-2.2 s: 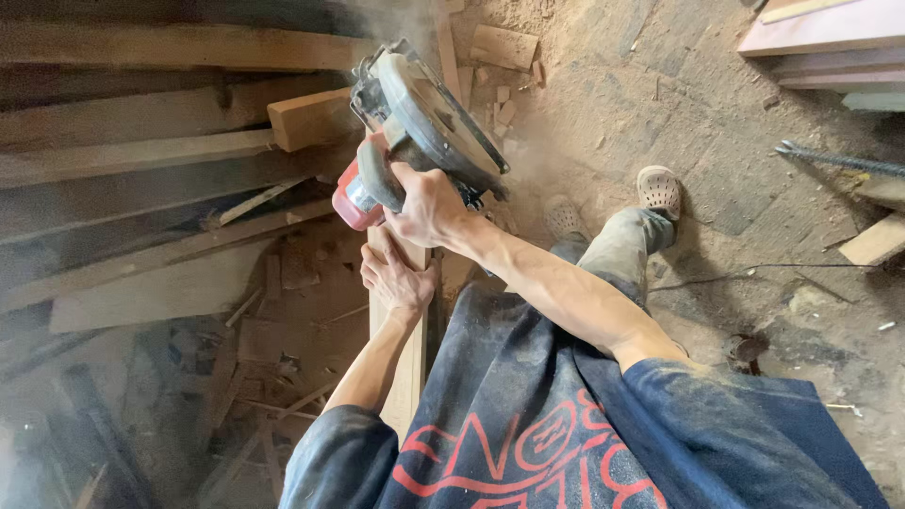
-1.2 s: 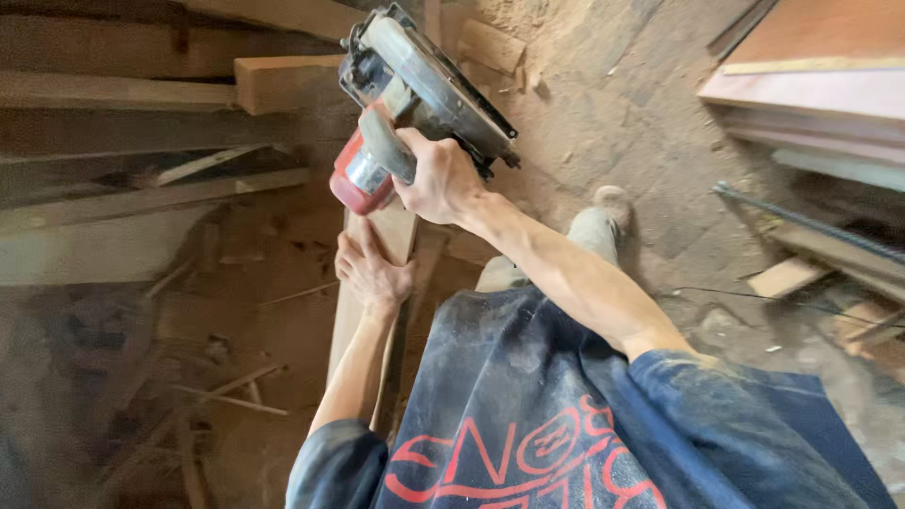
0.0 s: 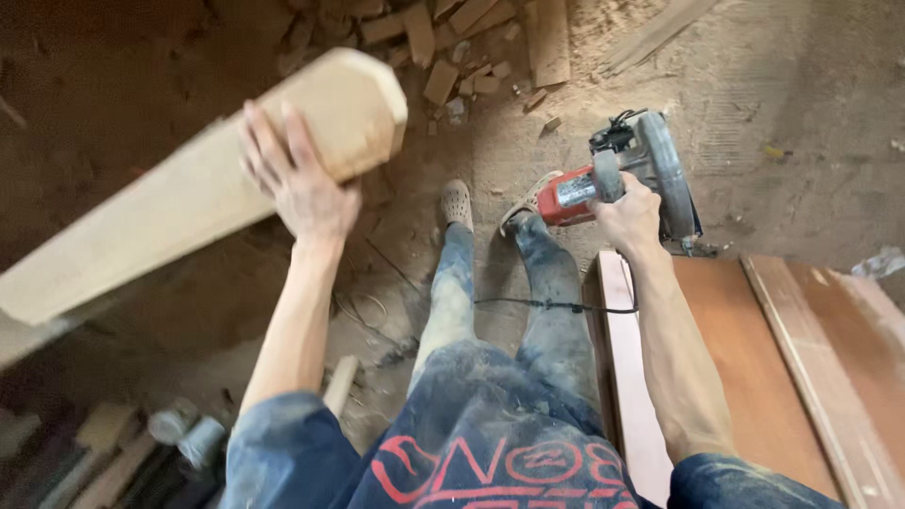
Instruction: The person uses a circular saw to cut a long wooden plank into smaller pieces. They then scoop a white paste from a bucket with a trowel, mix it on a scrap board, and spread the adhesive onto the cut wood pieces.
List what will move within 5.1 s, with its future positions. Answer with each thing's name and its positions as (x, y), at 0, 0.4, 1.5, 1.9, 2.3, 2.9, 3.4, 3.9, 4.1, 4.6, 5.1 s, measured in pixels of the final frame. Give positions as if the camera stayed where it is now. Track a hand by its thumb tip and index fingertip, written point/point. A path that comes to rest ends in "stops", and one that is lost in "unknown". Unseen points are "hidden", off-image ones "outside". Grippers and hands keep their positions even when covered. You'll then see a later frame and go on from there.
red and grey circular saw: (625, 181) (566, 174) (614, 112) (614, 112) (614, 112) (614, 112) (614, 112) (614, 112) (614, 112) hidden hidden
long pale plank with clipped corners: (205, 191) (201, 161) stops
small rectangular scrap board: (549, 40) (549, 40) (549, 40) (549, 40) (549, 40) (547, 26) (508, 75) (483, 157) (455, 187) (281, 327) (19, 354)
left hand: (343, 167)/(284, 111) (401, 183)/(355, 152) (528, 186)/(521, 169) (513, 173)/(505, 159) (491, 178)/(484, 167) (494, 172)/(486, 162) (490, 174)/(480, 165) (462, 167)/(463, 163) (435, 194)/(441, 185) (327, 311)/(351, 295) (329, 383)/(342, 369)
right hand: (589, 200)/(605, 177) (547, 204)/(555, 178) (569, 164)/(572, 165) (520, 109)/(535, 104) (544, 62)/(546, 65) (530, 75)/(556, 67) (516, 101)/(518, 97) (514, 193)/(516, 175) (491, 217)/(524, 184) (305, 316)/(312, 298) (69, 346)/(69, 339)

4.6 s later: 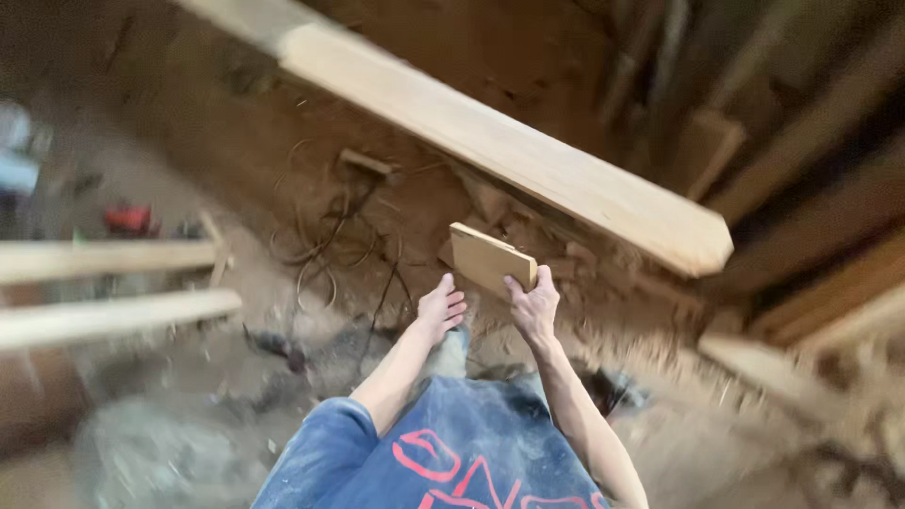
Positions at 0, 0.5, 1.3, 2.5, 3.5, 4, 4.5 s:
small rectangular scrap board: (492, 262) (337, 61) (245, 150) (126, 82) outside outside outside
left hand: (448, 277)/(456, 288) (333, 302)/(344, 306) (298, 186)/(310, 185) (205, 123)/(218, 128) outside/(9, 73) outside outside
right hand: (509, 275)/(526, 275) (406, 110)/(413, 110) (389, 150)/(416, 123) (261, 29)/outside outside outside outside

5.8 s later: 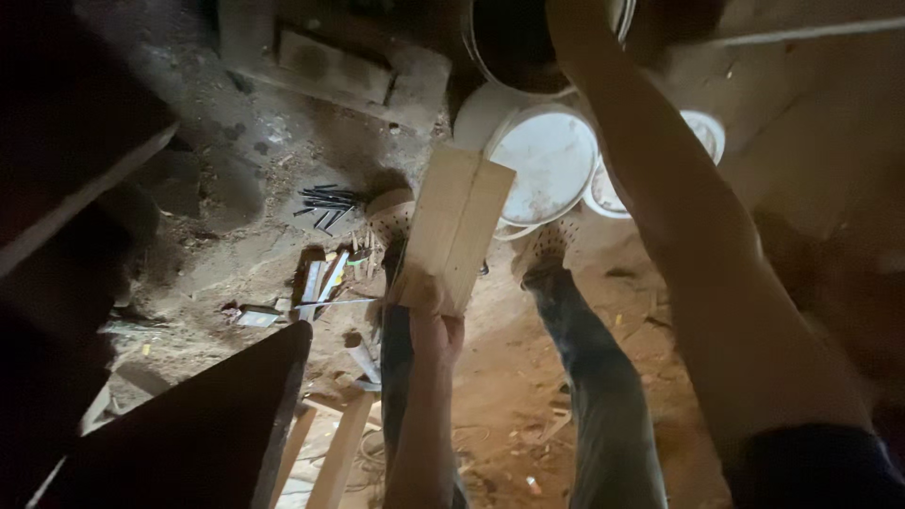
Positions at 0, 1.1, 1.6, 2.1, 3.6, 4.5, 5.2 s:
small rectangular scrap board: (452, 229) (471, 192) (485, 187) (465, 186) (446, 203) (434, 204) (421, 201)
dark putty knife: hidden (600, 144) (622, 166) (585, 173) (511, 172) (530, 153) (515, 155)
small white bucket lid: (543, 165) (543, 165) (543, 165) (535, 162) (418, 159) stops
left hand: (432, 284)/(427, 265) (441, 246)/(445, 227) (457, 241)/(460, 225) (434, 240)/(443, 228) (430, 257)/(423, 244) (406, 264)/(402, 239) (389, 265)/(393, 237)

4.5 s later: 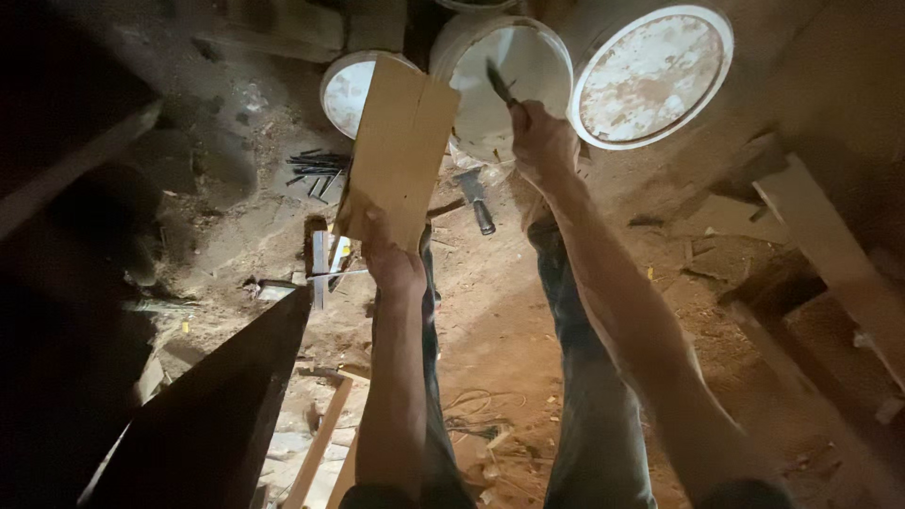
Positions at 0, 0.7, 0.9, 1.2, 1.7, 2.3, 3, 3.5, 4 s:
small rectangular scrap board: (399, 153) (386, 151) (392, 149) (406, 145) (383, 152) (385, 147) (423, 127) (444, 107) (417, 134)
dark putty knife: (502, 88) (485, 92) (515, 110) (506, 95) (471, 116) (460, 99) (546, 126) (490, 170) (516, 95)
left hand: (372, 216)/(374, 195) (356, 220)/(365, 193) (355, 216)/(373, 186) (369, 212)/(386, 192) (346, 219)/(356, 193) (356, 214)/(363, 189) (381, 199)/(392, 174) (414, 179)/(399, 160) (384, 202)/(401, 194)
right hand: (511, 101)/(511, 116) (519, 102)/(502, 124) (544, 124)/(527, 143) (517, 117)/(529, 121) (487, 129)/(479, 145) (474, 101)/(452, 101) (544, 173)/(537, 148) (512, 221)/(511, 192) (521, 140)/(525, 108)

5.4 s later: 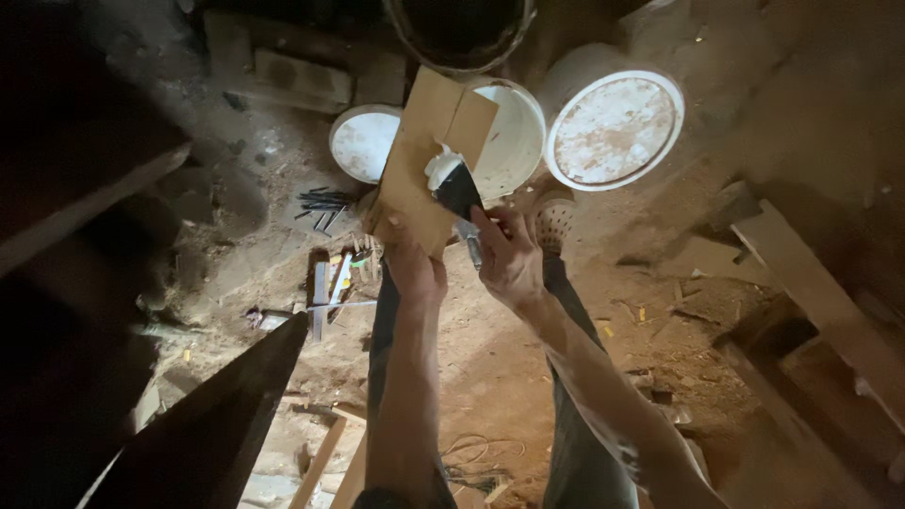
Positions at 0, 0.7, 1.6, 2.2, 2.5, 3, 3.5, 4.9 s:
small rectangular scrap board: (431, 158) (307, 199) (409, 213) (560, 241) (766, 348) outside outside outside
dark putty knife: (460, 194) hidden (550, 147) (653, 414) (636, 493) outside outside outside
small white bucket lid: (368, 143) (381, 140) (505, 169) stops
left hand: (392, 221)/(403, 205) (295, 266)/(312, 240) (369, 289)/(382, 241) (513, 276)/(496, 221) (796, 383)/(735, 313) outside outside outside
right hand: (484, 230)/(476, 211) (404, 138)/(402, 122) (523, 170)/(533, 176) (639, 418)/(625, 410) (630, 493)/(602, 487) outside outside outside

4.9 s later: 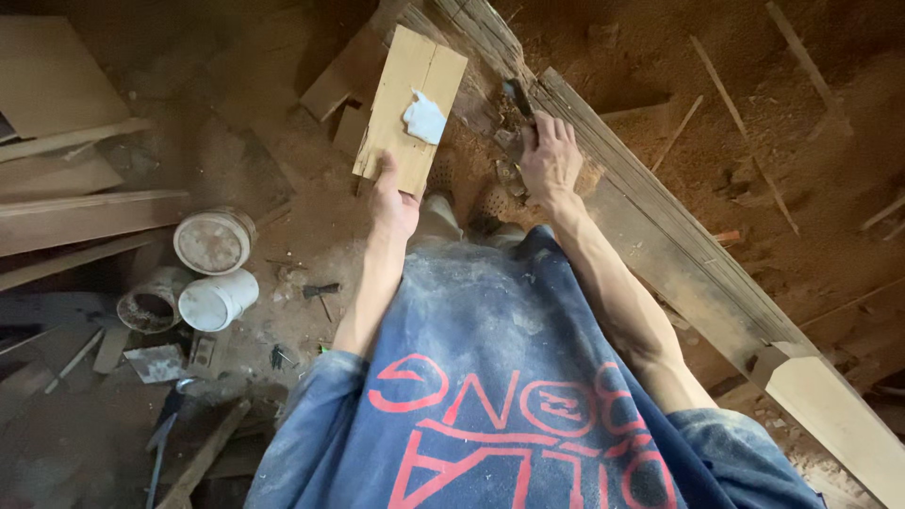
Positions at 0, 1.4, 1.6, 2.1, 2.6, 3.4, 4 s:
small rectangular scrap board: (410, 113) (422, 105) (421, 100) (421, 99) (423, 100) (422, 103) (443, 115)
dark putty knife: (519, 99) (508, 94) (506, 92) (509, 84) (510, 81) (512, 95) (523, 107)
left hand: (383, 157)/(393, 149) (394, 149)/(404, 142) (393, 143)/(406, 140) (393, 141)/(407, 136) (395, 148)/(407, 146) (400, 150)/(410, 143) (415, 161)/(426, 156)
right hand: (526, 127)/(535, 113) (510, 114)/(505, 122) (505, 113)/(496, 118) (513, 99)/(519, 82) (515, 113)/(515, 93) (509, 120)/(505, 116) (518, 128)/(512, 123)

